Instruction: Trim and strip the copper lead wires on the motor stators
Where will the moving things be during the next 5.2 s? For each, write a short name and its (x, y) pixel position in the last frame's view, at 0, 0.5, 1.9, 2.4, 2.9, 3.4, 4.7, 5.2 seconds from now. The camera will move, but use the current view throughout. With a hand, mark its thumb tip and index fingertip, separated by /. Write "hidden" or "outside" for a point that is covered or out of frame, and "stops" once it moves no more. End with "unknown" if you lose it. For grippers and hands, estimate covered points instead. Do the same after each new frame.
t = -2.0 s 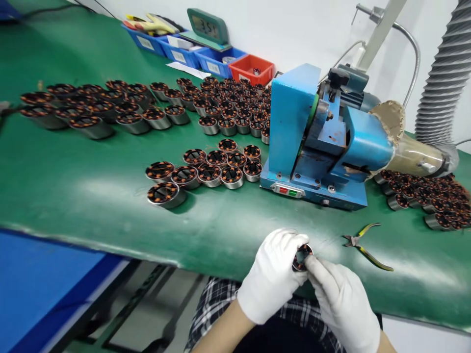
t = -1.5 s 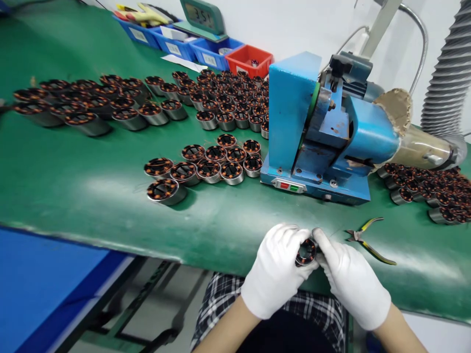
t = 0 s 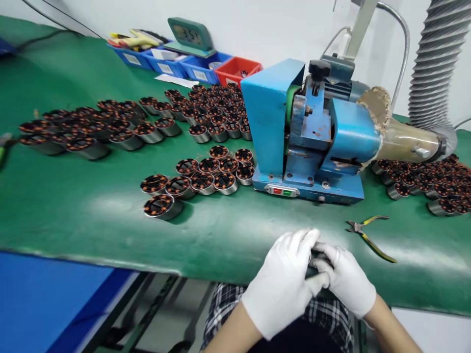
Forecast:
yellow-handled cutting pliers: (367, 233) (367, 233) (367, 233) (367, 233) (367, 233) (369, 232) hidden (342, 285)
copper-wound motor stator: (311, 263) (306, 260) (317, 274) (320, 283) (314, 274) (300, 262) hidden hidden
left hand: (319, 274)/(319, 238) (309, 258)/(316, 262) unknown
right hand: (315, 260)/(305, 250) (337, 241)/(338, 256) (346, 268)/(340, 282) (341, 274)/(343, 294) (322, 259)/(327, 284) (370, 242)/(364, 235) unknown

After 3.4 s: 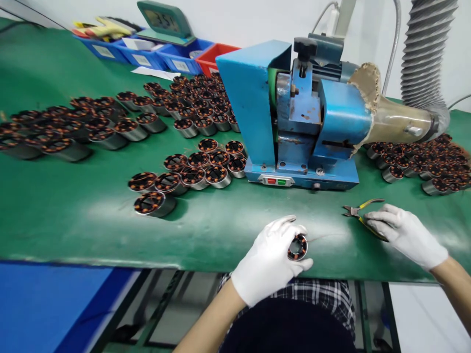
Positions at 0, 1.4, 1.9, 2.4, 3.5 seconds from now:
yellow-handled cutting pliers: (364, 215) hidden (338, 265) (397, 215) (451, 205)
copper-wound motor stator: (297, 247) hidden hidden (280, 244) (283, 245)
left hand: (309, 264)/(307, 236) (314, 252)/(316, 257) (306, 243)/(311, 247) (285, 251)/(288, 220) (292, 250)/(288, 226)

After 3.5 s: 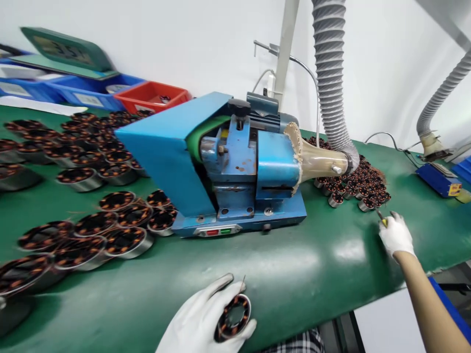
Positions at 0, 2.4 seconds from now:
yellow-handled cutting pliers: (383, 221) (316, 269)
copper-wound motor stator: (233, 318) outside
left hand: (245, 320)/(239, 287) outside/(277, 318)
right hand: (376, 220)/(376, 220) (337, 245)/(330, 240)

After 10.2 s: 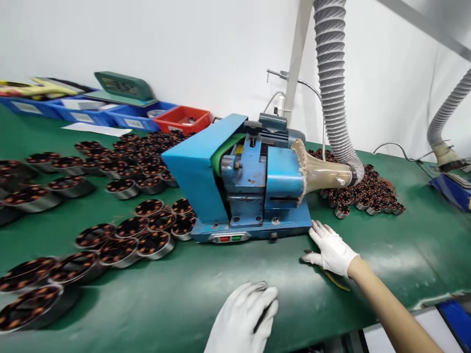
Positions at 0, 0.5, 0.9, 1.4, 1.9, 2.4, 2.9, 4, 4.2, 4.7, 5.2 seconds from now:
yellow-handled cutting pliers: (331, 274) (331, 274) (331, 274) (331, 274) (331, 274) (324, 262) (325, 266) stops
copper-wound motor stator: (155, 244) (155, 244) (160, 255) (262, 311) (263, 313) (249, 318) (254, 315) (251, 313) (249, 317) (251, 340) outside
left hand: (272, 307)/(276, 295) (243, 313)/(248, 300) (168, 268)/(166, 268) (270, 326)/(253, 278) (275, 328)/(260, 279) (263, 332)/(252, 295) (268, 324)/(263, 281) (260, 328)/(257, 292) (256, 336)/(261, 313) outside outside/(262, 324)

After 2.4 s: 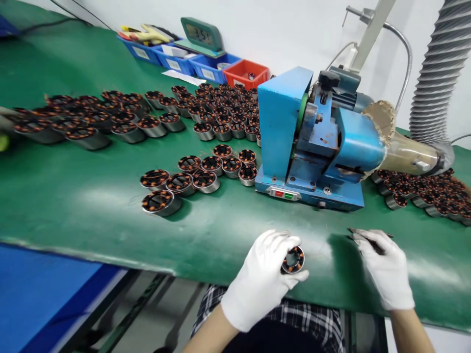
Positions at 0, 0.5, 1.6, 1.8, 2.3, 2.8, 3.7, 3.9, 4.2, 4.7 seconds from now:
yellow-handled cutting pliers: (368, 241) (369, 245) (369, 245) (369, 245) (369, 245) (369, 245) (369, 244) (366, 242) (387, 271) (335, 305)
copper-wound motor stator: (293, 260) (298, 260) (294, 257) (298, 260) (305, 278) (307, 290) (295, 263) (303, 267) (311, 271) hidden
left hand: (305, 275)/(301, 244) (312, 271)/(311, 236) (303, 271)/(302, 243) (307, 277)/(316, 261) (311, 309)/(329, 299) (318, 303)/(328, 271) (301, 280)/(305, 254) (310, 271)/(319, 255) (308, 272)/(317, 276) (310, 275)/(314, 277)

